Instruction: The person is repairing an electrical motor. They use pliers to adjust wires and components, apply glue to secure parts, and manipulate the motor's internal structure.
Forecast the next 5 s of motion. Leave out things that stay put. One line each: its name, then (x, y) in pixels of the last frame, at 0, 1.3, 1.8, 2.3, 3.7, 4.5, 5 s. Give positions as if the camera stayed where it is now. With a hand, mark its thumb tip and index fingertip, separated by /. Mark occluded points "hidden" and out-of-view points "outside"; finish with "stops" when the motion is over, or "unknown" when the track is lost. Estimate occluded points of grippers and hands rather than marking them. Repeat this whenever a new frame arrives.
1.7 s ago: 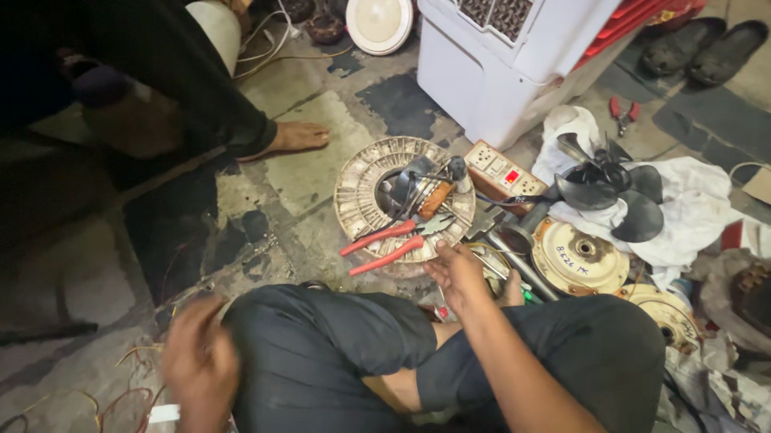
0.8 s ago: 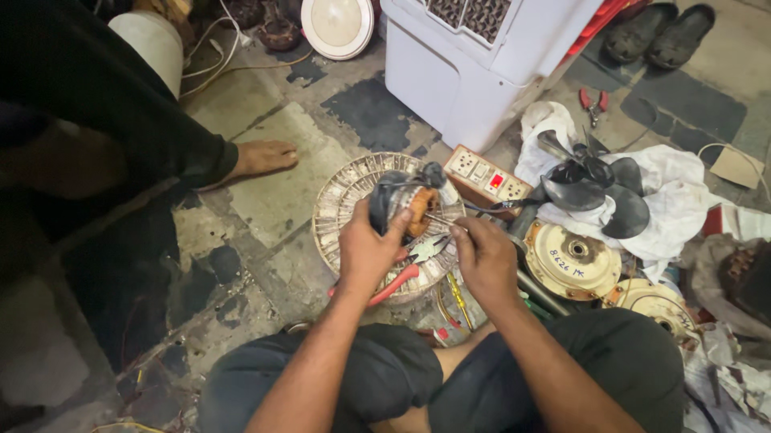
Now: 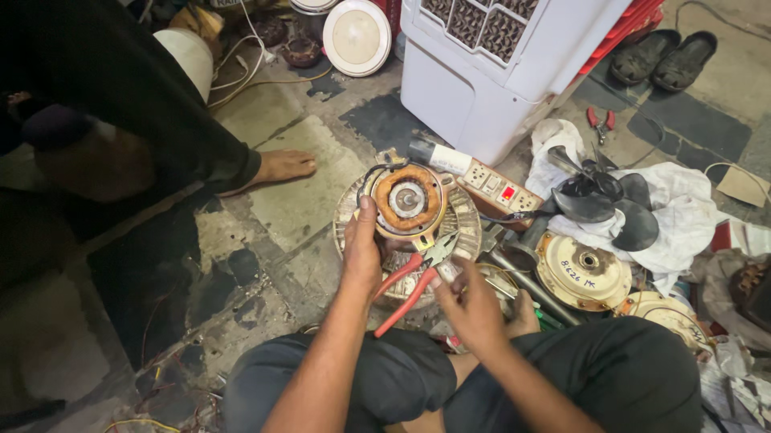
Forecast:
electric fan motor with copper windings: (407, 201) (422, 210) stops
large red-handled pliers: (418, 275) (460, 294) (500, 282) (480, 279) (482, 269) (488, 266) (482, 260)
left hand: (363, 199)/(394, 196) (389, 214)/(390, 204) (396, 219)/(394, 210) (388, 215)/(387, 211) (422, 218)/(388, 180) (426, 219)/(414, 190) (429, 221)/(416, 188)
right hand: (433, 278)/(454, 253) (490, 312)/(470, 298) (484, 300)/(488, 295) (468, 305)/(480, 295) (466, 269)/(474, 263) stops

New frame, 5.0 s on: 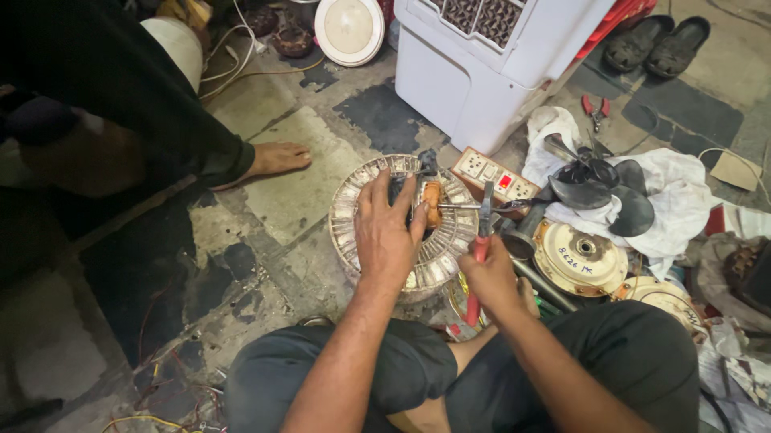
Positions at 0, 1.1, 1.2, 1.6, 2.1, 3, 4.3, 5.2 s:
electric fan motor with copper windings: (419, 202) (428, 210) (427, 209) (421, 209) (424, 209) (422, 224) (434, 209) (416, 203)
large red-handled pliers: (481, 249) (498, 239) (513, 239) (497, 251) (500, 263) (462, 296) stops
left hand: (427, 210)/(413, 177) (434, 238)/(412, 175) (431, 238)/(411, 178) (423, 237)/(405, 181) (426, 241)/(406, 176) (398, 226)/(394, 168) (421, 224)/(423, 209) (397, 207)/(419, 197)
right hand: (467, 256)/(476, 247) (495, 216)/(497, 215) (502, 226)/(503, 224) (485, 254)/(483, 253) (482, 264)/(485, 259) (469, 218)/(455, 182) (465, 175)/(447, 183) (499, 244)/(516, 232)

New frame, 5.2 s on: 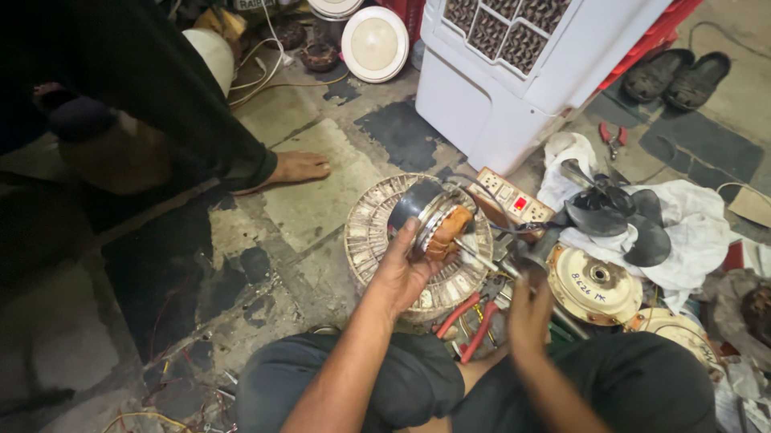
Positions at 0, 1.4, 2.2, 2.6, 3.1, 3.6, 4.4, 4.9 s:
electric fan motor with copper windings: (434, 220) (438, 222) (436, 220) (438, 224) (439, 231) (460, 240) (446, 241) (453, 239)
large red-handled pliers: (473, 316) (494, 320) (500, 322) (486, 327) (472, 329) stops
left hand: (415, 222)/(436, 213) (444, 241)/(435, 210) (439, 240)/(435, 212) (444, 251)/(435, 210) (409, 243)/(444, 224) (451, 261)/(442, 206) (427, 245)/(426, 208) (442, 255)/(427, 208)
right hand: (513, 265)/(530, 254) (476, 309)/(478, 309) (478, 324)/(478, 321) (500, 317)/(508, 303) (531, 260)/(477, 249) (476, 273)/(471, 246) (458, 267)/(466, 233) (513, 247)/(485, 234)

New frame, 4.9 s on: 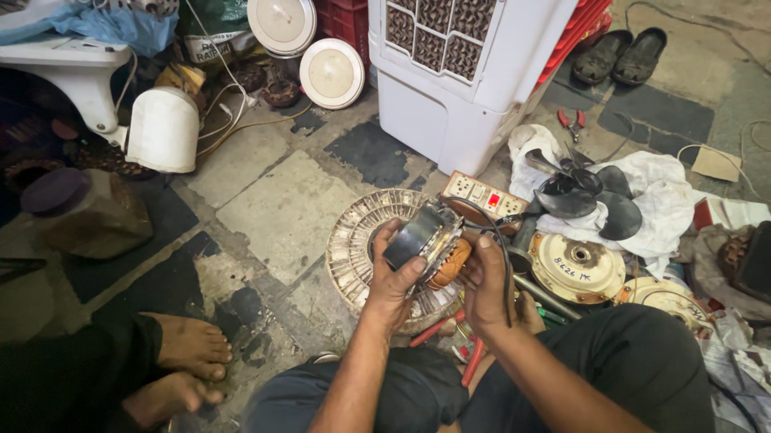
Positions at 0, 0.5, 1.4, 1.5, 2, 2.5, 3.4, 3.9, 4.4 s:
electric fan motor with copper windings: (430, 247) (412, 247) (429, 263) (436, 267) (429, 261) (409, 247) (425, 251) stops
left hand: (420, 264)/(401, 221) (423, 278)/(393, 214) (438, 290)/(412, 230) (446, 294)/(420, 235) (432, 297)/(412, 214) (413, 276)/(391, 214) (423, 282)/(413, 220) stops
right hand: (488, 243)/(461, 236) (547, 174)/(518, 164) (489, 244)/(478, 231) (486, 245)/(478, 236) (469, 235)/(473, 250) (427, 228)/(425, 238) (448, 239)/(449, 248) (457, 244)/(445, 225) (443, 231)/(446, 233)

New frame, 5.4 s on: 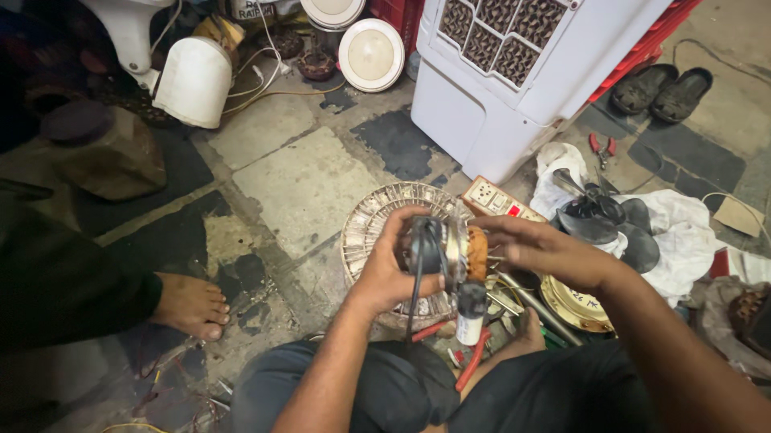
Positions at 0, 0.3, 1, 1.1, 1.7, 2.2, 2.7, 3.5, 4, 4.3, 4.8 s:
electric fan motor with copper windings: (446, 250) (459, 261) (465, 272) (467, 275) (463, 251) (446, 255) (449, 259) (467, 272) (465, 276) (471, 271) (460, 260)
left hand: (443, 286)/(428, 214) (454, 302)/(442, 226) (458, 308)/(449, 233) (460, 313)/(451, 235) (437, 261)/(438, 230) (429, 250)/(454, 242) (442, 255)/(441, 237) (487, 309)/(441, 216) (487, 310)/(460, 225) (494, 306)/(448, 226) (483, 284)/(432, 225)
right hand: (503, 256)/(474, 220) (483, 293)/(459, 248) (488, 301)/(474, 248) (491, 307)/(475, 249) (472, 275)/(479, 238) (501, 262)/(486, 235) (491, 271)/(491, 243) (516, 271)/(480, 264) (512, 282)/(489, 270) (481, 299)/(485, 274) (503, 271)/(494, 257)

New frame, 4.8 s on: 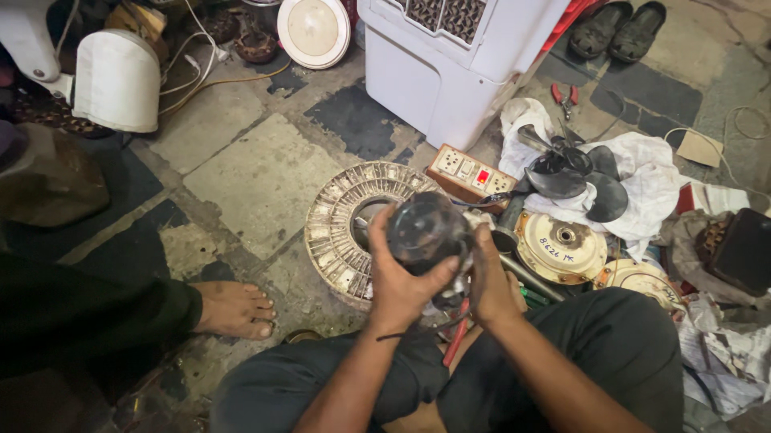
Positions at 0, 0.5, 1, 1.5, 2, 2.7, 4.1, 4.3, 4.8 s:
electric fan motor with copper windings: (431, 237) (406, 231) (415, 239) (414, 245) (411, 242) (397, 231) (408, 244) stops
left hand: (454, 261)/(396, 206) (367, 228)/(396, 207) (374, 224)/(416, 222) (370, 222)/(423, 224) (360, 218)/(414, 215) (353, 219)/(397, 212) (366, 226)/(376, 202) (372, 223)/(372, 205) (365, 221)/(367, 211)
right hand: (476, 241)/(467, 228) (455, 244)/(459, 205) (457, 231)/(445, 208) (454, 233)/(444, 208) (443, 244)/(448, 217) (434, 248)/(429, 231) (418, 265)/(423, 228) (418, 265)/(419, 230) (417, 267)/(420, 239)

